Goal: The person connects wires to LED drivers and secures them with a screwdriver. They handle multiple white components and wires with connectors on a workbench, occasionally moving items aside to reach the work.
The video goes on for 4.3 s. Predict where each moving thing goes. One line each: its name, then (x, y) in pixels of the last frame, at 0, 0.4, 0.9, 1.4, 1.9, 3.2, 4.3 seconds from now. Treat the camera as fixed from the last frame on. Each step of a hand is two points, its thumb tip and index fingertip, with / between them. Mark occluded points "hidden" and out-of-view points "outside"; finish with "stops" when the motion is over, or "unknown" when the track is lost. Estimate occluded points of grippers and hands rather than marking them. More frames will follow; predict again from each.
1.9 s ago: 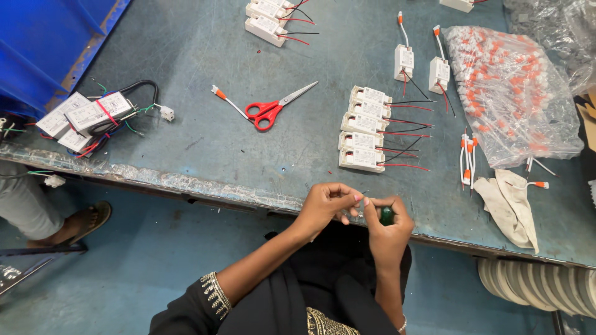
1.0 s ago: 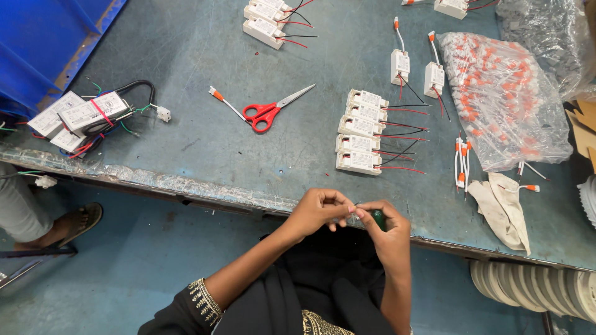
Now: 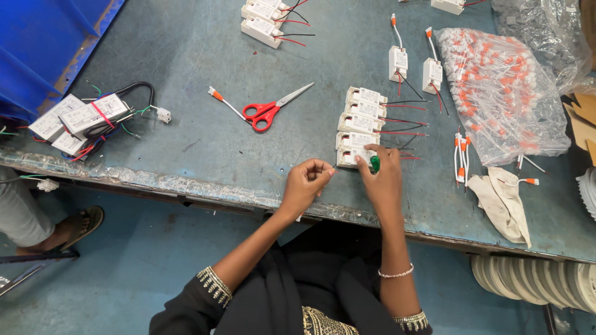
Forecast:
green-handled screwdriver: (374, 164) (373, 171) (379, 205) (385, 195) (375, 192) (378, 192) (368, 201)
white LED driver: (356, 158) (355, 160) (359, 195) stops
white cable with orange connector: (312, 191) (311, 195) (321, 194) (328, 198) (328, 200) (332, 195) (329, 186)
left hand: (331, 171)/(331, 173) (333, 177)/(332, 178) (337, 191)/(334, 188) (343, 195)/(339, 191) (344, 197)/(340, 194) (347, 196)/(344, 191) (340, 183)/(339, 185)
right hand: (358, 160)/(368, 148) (358, 163)/(371, 151) (361, 197)/(373, 186) (430, 174)/(408, 202) (396, 172)/(390, 201) (396, 172)/(392, 198) (347, 190)/(349, 180)

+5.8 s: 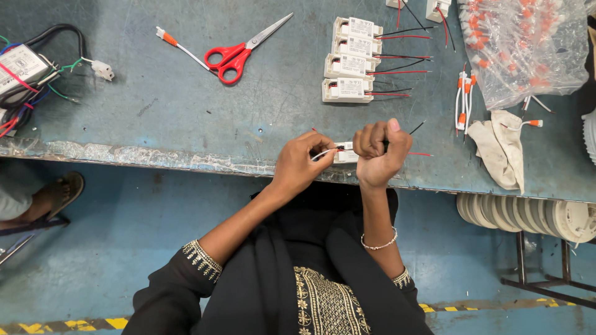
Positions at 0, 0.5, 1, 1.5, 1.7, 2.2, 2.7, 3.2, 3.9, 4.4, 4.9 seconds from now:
white cable with orange connector: (318, 155) (321, 155) (321, 151) (329, 152) (332, 150) hidden hidden hidden hidden hidden hidden
right hand: (397, 124)/(382, 154) (396, 122)/(384, 151) (404, 123)/(391, 148) (391, 115)/(383, 143) (392, 114)/(384, 143) (393, 113)/(384, 142) (392, 114)/(384, 142) stops

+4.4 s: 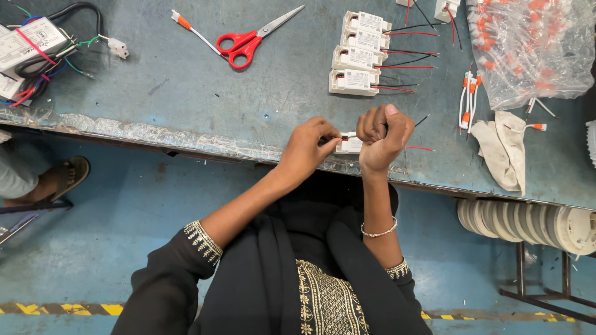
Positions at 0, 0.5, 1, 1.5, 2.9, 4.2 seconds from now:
green-handled screwdriver: (372, 133) (372, 132) (364, 131) (379, 147) (361, 73) hidden
white LED driver: (350, 142) (350, 142) (350, 142) (359, 140) outside outside
white LED driver: (365, 40) (365, 40) (365, 40) (365, 40) (354, 74) (370, 101)
white LED driver: (367, 22) (367, 22) (367, 22) (367, 22) (361, 54) (373, 78)
white cable with orange connector: hidden hidden (329, 128) (331, 130) outside hidden
left hand: (339, 141)/(337, 136) (338, 140)/(334, 137) (334, 143)/(337, 134) (338, 123)/(337, 117) (288, 120)/(288, 104) (362, 172)/(366, 156)
right hand: (392, 108)/(385, 136) (392, 108)/(385, 136) (379, 100)/(379, 129) (357, 154)/(367, 128) (347, 62)/(364, 45) (389, 179)/(392, 174)

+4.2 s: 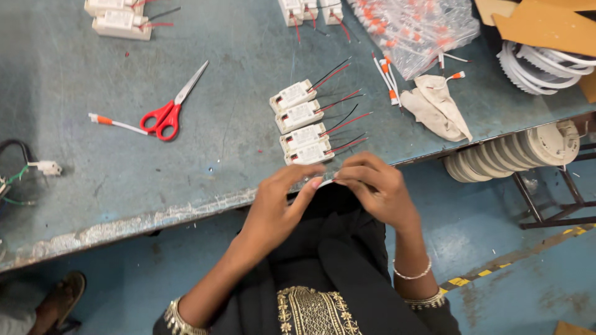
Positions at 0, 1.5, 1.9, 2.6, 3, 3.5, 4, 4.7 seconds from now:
green-handled screwdriver: hidden (329, 182) (336, 145) (320, 149) (321, 148) (325, 142) stops
white cable with orange connector: (324, 183) (275, 169) (281, 171) (283, 172) (283, 174) (285, 172) (288, 172) (269, 195)
left hand: (313, 183)/(312, 167) (287, 161)/(288, 163) (293, 161)/(291, 158) (297, 163)/(292, 160) (298, 163)/(293, 161) (299, 162)/(294, 159) (304, 161)/(296, 161) (300, 161)/(295, 153)
right hand: (342, 178)/(342, 173) (337, 148)/(339, 166) (354, 118)/(349, 149) (329, 122)/(335, 151) (331, 120)/(336, 149) (339, 112)/(342, 141) (329, 113)/(336, 142) (333, 114)/(338, 142)

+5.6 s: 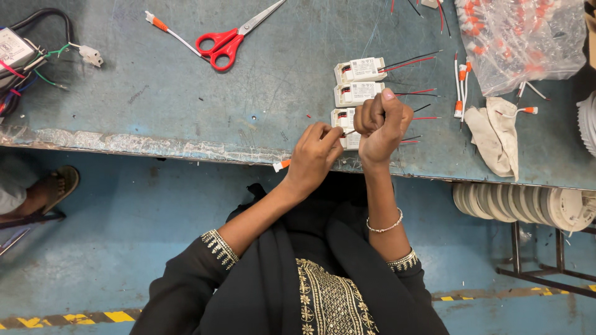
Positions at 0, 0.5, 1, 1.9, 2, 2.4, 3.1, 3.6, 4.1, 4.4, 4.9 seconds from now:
green-handled screwdriver: (367, 126) (367, 124) (366, 124) (364, 125) (363, 124) (362, 124) (376, 146) (407, 51) (447, 49) (446, 82) (389, 129)
white LED driver: (351, 140) (351, 140) (351, 140) (351, 140) (351, 140) (351, 140) (356, 142) (384, 48) outside stops
white cable with orange connector: (294, 159) (293, 161) (293, 165) hidden hidden hidden (300, 155) (333, 15) outside stops
white cable with orange connector: hidden hidden hidden hidden hidden hidden hidden hidden hidden (443, 73) (367, 147)
left hand: (338, 142)/(341, 130) (339, 145)/(340, 135) (337, 146)/(337, 139) (336, 133)/(329, 135) (336, 133)/(329, 134) (336, 132)/(331, 133) (332, 138)/(334, 124) (302, 117)/(300, 111) (303, 134)/(303, 128) (305, 134)/(303, 128) (328, 127)/(335, 114)
right hand: (391, 93)/(385, 126) (389, 91)/(383, 125) (387, 92)/(383, 124) (385, 92)/(380, 124) (384, 91)/(379, 123) (382, 88)/(378, 121) (351, 157)/(358, 127) (375, 63)/(390, 45) (439, 42)/(450, 44) (442, 81)/(451, 78) (375, 131)/(374, 128)

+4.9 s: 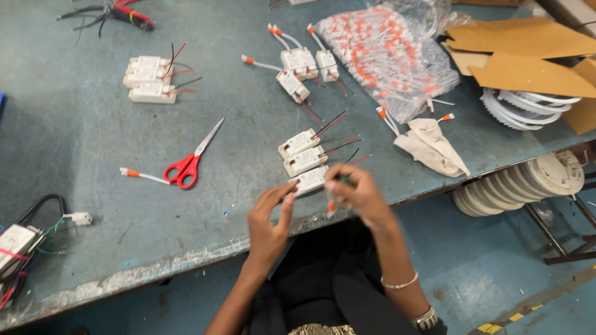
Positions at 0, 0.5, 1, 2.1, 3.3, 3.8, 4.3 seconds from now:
green-handled screwdriver: (343, 179) (335, 198) (327, 200) (329, 191) (319, 194) (318, 192) (323, 187)
white LED driver: (310, 181) (310, 181) (310, 181) (311, 196) (311, 202) stops
white cable with orange connector: (332, 200) (293, 233) (284, 239) (284, 206) (288, 217) (291, 215) (291, 213)
left hand: (290, 198)/(292, 185) (305, 205)/(307, 199) (302, 209)/(302, 204) (294, 197)/(292, 197) (300, 208)/(296, 205) stops
right hand: (331, 185)/(331, 183) (318, 195)/(316, 195) (311, 197)/(310, 199) (311, 188)/(320, 180) (326, 166)/(338, 194) (326, 162)/(339, 190) (334, 155)/(343, 185)

